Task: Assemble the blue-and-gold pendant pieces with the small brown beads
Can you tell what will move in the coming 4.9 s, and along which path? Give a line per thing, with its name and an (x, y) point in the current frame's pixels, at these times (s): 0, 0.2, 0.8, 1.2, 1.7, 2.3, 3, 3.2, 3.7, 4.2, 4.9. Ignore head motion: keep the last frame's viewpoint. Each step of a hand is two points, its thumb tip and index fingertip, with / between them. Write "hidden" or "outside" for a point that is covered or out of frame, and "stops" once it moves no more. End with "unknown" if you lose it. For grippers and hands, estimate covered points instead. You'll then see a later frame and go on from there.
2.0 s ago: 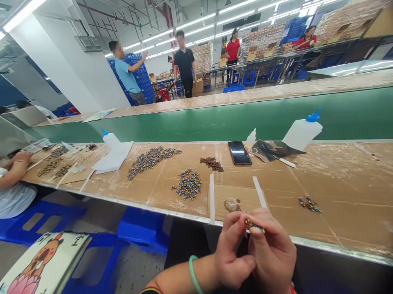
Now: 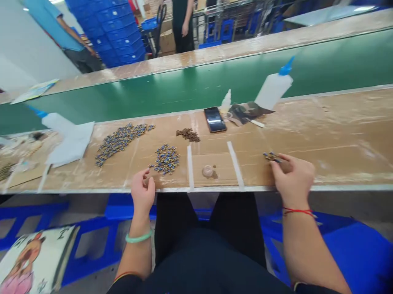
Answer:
blue-and-gold pendant piece: hidden hidden (151, 168) (175, 178) (217, 197) (236, 184) (240, 177) (230, 170) (239, 165) (232, 166) (232, 166)
left hand: (150, 178)/(149, 170) (147, 178)/(148, 173) (148, 168)/(150, 170) (207, 205)/(200, 202) (209, 191)/(205, 188) (173, 138)/(175, 140) (196, 158)/(192, 163) (228, 200)/(218, 203) (229, 193)/(230, 197) (234, 202)/(231, 205) (195, 177)/(201, 180)

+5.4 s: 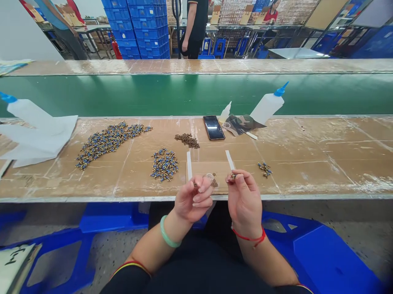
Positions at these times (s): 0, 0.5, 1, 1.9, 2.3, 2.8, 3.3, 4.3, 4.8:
blue-and-gold pendant piece: (233, 176) (222, 179) (219, 179) (219, 180) (221, 180) (220, 192) (218, 204) (222, 211) (225, 211)
small brown bead: (196, 186) (190, 195) (195, 197) (196, 197) (197, 196) (200, 196) (209, 202) (214, 209) (218, 207)
left hand: (193, 182)/(198, 191) (190, 194)/(192, 196) (194, 196)/(195, 199) (194, 196)/(195, 200) (195, 195)/(197, 199) (198, 195)/(200, 198) (205, 204)/(204, 206) (214, 211)/(209, 213) (216, 211)/(216, 211)
right hand: (237, 173)/(231, 172) (220, 180)/(217, 181) (219, 180)/(216, 181) (219, 180)/(216, 182) (219, 179)/(217, 182) (219, 191)/(214, 192) (220, 206)/(212, 203) (222, 212)/(214, 210) (223, 212)/(217, 209)

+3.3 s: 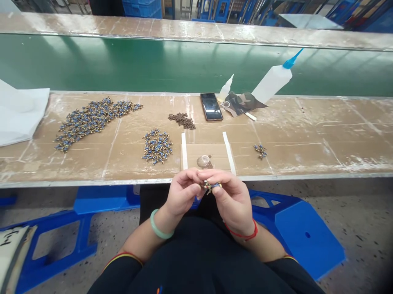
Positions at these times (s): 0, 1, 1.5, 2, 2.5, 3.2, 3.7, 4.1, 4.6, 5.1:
blue-and-gold pendant piece: (212, 186) (222, 194) (227, 196) (246, 199) (241, 195) (230, 188) (237, 191) (233, 188) (238, 187) (238, 185)
small brown bead: (203, 185) (208, 191) (212, 189) (225, 191) (222, 187) (213, 178) (217, 180) (215, 179) stops
left hand: (199, 187)/(197, 189) (207, 193)/(202, 195) (210, 193)/(210, 193) (214, 205)/(227, 188) (213, 207)/(221, 189) (208, 198)/(211, 183) (211, 200)/(215, 184) (211, 201)/(214, 183) stops
right hand: (214, 188)/(206, 185) (216, 194)/(208, 192) (217, 194)/(211, 192) (228, 197)/(226, 191) (226, 195)/(222, 191) (215, 183)/(211, 181) (220, 186)/(214, 183) (216, 184)/(212, 182) (219, 183)/(214, 180) (220, 182)/(214, 179)

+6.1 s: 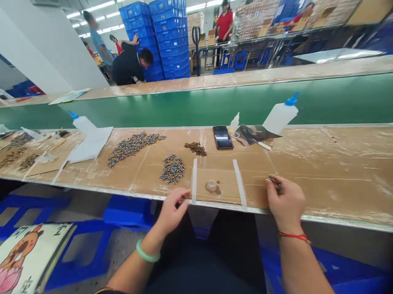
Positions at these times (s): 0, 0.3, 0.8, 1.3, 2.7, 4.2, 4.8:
blue-and-gold pendant piece: (273, 180) (310, 186) stops
blue-and-gold pendant piece: hidden hidden (162, 180) (161, 180) (194, 184) (244, 185) (242, 185)
left hand: (185, 197)/(189, 193) (155, 180)/(157, 178) (159, 181)/(158, 184) (159, 182)/(158, 185) (195, 186)/(189, 180) (177, 152)/(179, 154) (181, 150)/(182, 152)
right hand: (268, 182)/(271, 177) (278, 184)/(279, 179) (278, 185)/(275, 182) (277, 184)/(274, 182) (195, 185)/(190, 182) (243, 184)/(239, 184) (241, 185)/(237, 184)

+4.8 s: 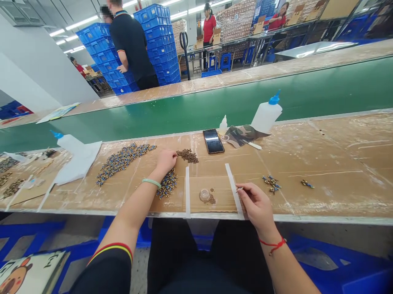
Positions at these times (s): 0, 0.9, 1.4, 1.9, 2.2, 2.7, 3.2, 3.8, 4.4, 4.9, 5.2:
blue-and-gold pendant piece: (239, 189) (240, 189) (243, 186) (243, 196) (248, 195) (234, 196) (231, 198) (240, 195) (234, 196) (204, 224) (196, 225)
small brown bead: hidden hidden (182, 158) hidden hidden hidden hidden (178, 199) (169, 192) (185, 203) (191, 203)
left hand: (175, 157)/(177, 159) (178, 158)/(179, 160) (181, 161)/(183, 164) (234, 226)/(235, 230) (240, 228)/(238, 226) (243, 257)/(230, 236) (242, 268)/(224, 242) (179, 211)/(182, 203) (166, 197)/(172, 196) (181, 207)/(185, 208) (188, 207)/(191, 209)
right hand: (238, 189)/(234, 188) (238, 189)/(235, 187) (244, 187)/(242, 185) (240, 198)/(239, 194) (245, 196)/(243, 193) (235, 196)/(230, 192) (228, 199)/(227, 193) (245, 196)/(241, 192) (235, 195)/(232, 192) (199, 224)/(194, 224) (199, 222)/(185, 220)

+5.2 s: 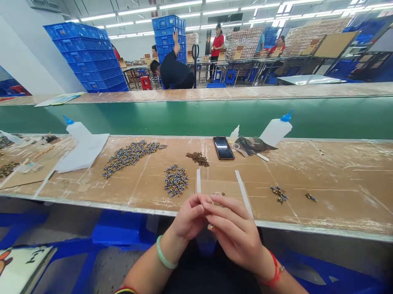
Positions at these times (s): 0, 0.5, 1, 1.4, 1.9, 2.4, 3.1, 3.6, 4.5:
blue-and-gold pendant piece: (211, 225) (214, 225) (209, 211) (206, 214) (208, 216) (226, 204) (237, 199) (230, 199) (229, 200)
small brown bead: (204, 204) (203, 197) (204, 192) (205, 191) (207, 195) (194, 186) (194, 197) (204, 206) (208, 208)
left hand: (205, 207)/(202, 210) (207, 200)/(200, 199) (207, 193)/(204, 197) (208, 192)/(205, 194) (210, 196)/(205, 197) (194, 186)/(195, 189) (196, 197)/(195, 201) (205, 204)/(205, 209) (208, 206)/(209, 210)
right hand: (212, 223)/(200, 220) (210, 223)/(205, 223) (208, 213)/(204, 212) (206, 214)/(201, 212) (208, 215)/(205, 215) (228, 204)/(224, 202) (239, 195)/(231, 193) (229, 198)/(226, 200) (229, 200)/(226, 202)

